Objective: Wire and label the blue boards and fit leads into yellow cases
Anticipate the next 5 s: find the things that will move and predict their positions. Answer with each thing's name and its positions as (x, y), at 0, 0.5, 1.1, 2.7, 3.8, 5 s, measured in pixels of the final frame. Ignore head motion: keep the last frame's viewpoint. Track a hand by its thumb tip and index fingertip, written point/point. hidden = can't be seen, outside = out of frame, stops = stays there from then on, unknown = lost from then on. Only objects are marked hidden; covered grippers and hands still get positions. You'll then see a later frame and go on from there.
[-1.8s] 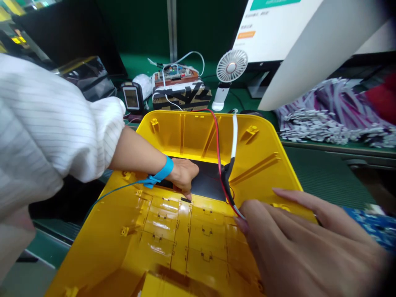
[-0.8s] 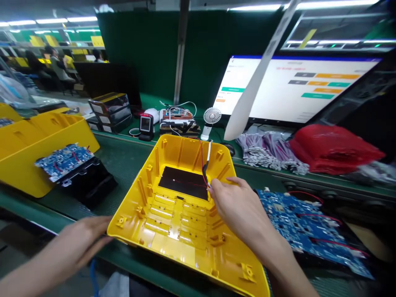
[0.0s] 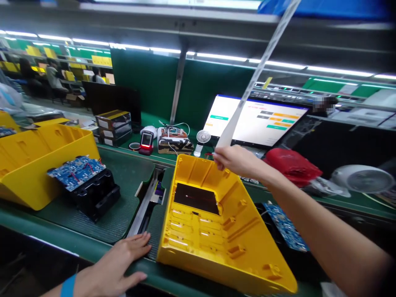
yellow plastic case: hidden (258, 228) (377, 241) stops
yellow plastic case: (40, 165) (40, 165) (40, 165) hidden (104, 193) (104, 193)
blue circuit board on black base: (84, 181) (84, 181) (84, 181) hidden (182, 205) (173, 202)
red, black and white test leads: (212, 154) (205, 156) (198, 180) (181, 168) (174, 165) (175, 167)
green conveyor pallet: (155, 231) (212, 216) (234, 228) hidden hidden hidden
green conveyor pallet: (99, 206) (99, 206) (92, 216) hidden (155, 249) (155, 249)
left hand: (144, 274)/(155, 246) (198, 273)/(204, 259) (113, 239)/(114, 221) unknown
right hand: (214, 155)/(219, 165) (216, 155)/(222, 166) (209, 185)/(215, 198) (185, 173)/(188, 178) (172, 170)/(177, 175) (170, 203)/(170, 204)

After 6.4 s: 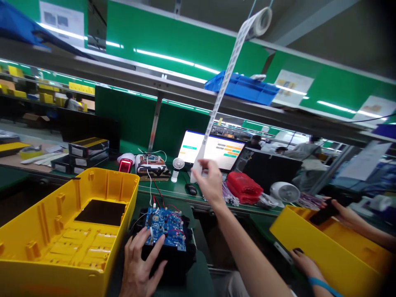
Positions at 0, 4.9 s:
left hand: (163, 256)/(163, 238) (170, 276)/(169, 281)

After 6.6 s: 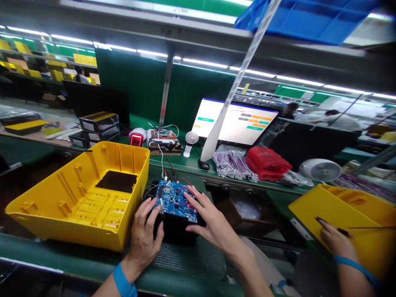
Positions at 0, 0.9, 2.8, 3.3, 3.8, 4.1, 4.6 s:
yellow plastic case: (90, 198) (90, 198) hidden hidden (160, 212) stops
blue circuit board on black base: (176, 206) (179, 206) hidden hidden (246, 219) stops
red, black and white test leads: (168, 169) (169, 167) (193, 158) (198, 158) (188, 179) stops
small black strip: (90, 150) (90, 150) (90, 150) (90, 150) (90, 150) (139, 161) (138, 158)
green conveyor pallet: (158, 252) (158, 252) hidden hidden (218, 264) stops
right hand: (188, 227)/(186, 193) (172, 169)/(177, 174) (200, 156)/(199, 161) (202, 157)/(204, 164) (187, 188)/(187, 195) (186, 189)/(187, 198) (186, 188)/(188, 198)

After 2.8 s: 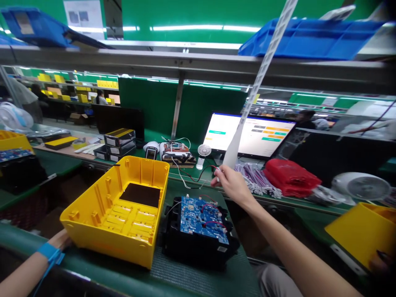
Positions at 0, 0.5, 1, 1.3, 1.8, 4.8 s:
red, black and white test leads: (207, 172) (213, 172) (204, 192) (203, 192) (203, 193) hidden
small black strip: (117, 165) (117, 165) (117, 165) (158, 175) (156, 171) hidden
right hand: (216, 170)/(214, 175) (218, 172)/(220, 178) (204, 202)/(205, 209) (203, 203)/(205, 212) (204, 202)/(206, 213) unknown

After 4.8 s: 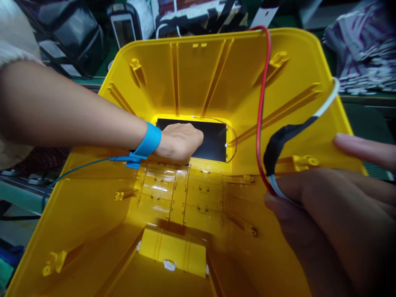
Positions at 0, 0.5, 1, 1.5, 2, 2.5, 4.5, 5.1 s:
yellow plastic case: hidden hidden hidden (183, 191) (184, 191) (185, 192) (189, 228) (194, 233)
red, black and white test leads: hidden hidden hidden (274, 148) (273, 150) (273, 149) (294, 154) hidden

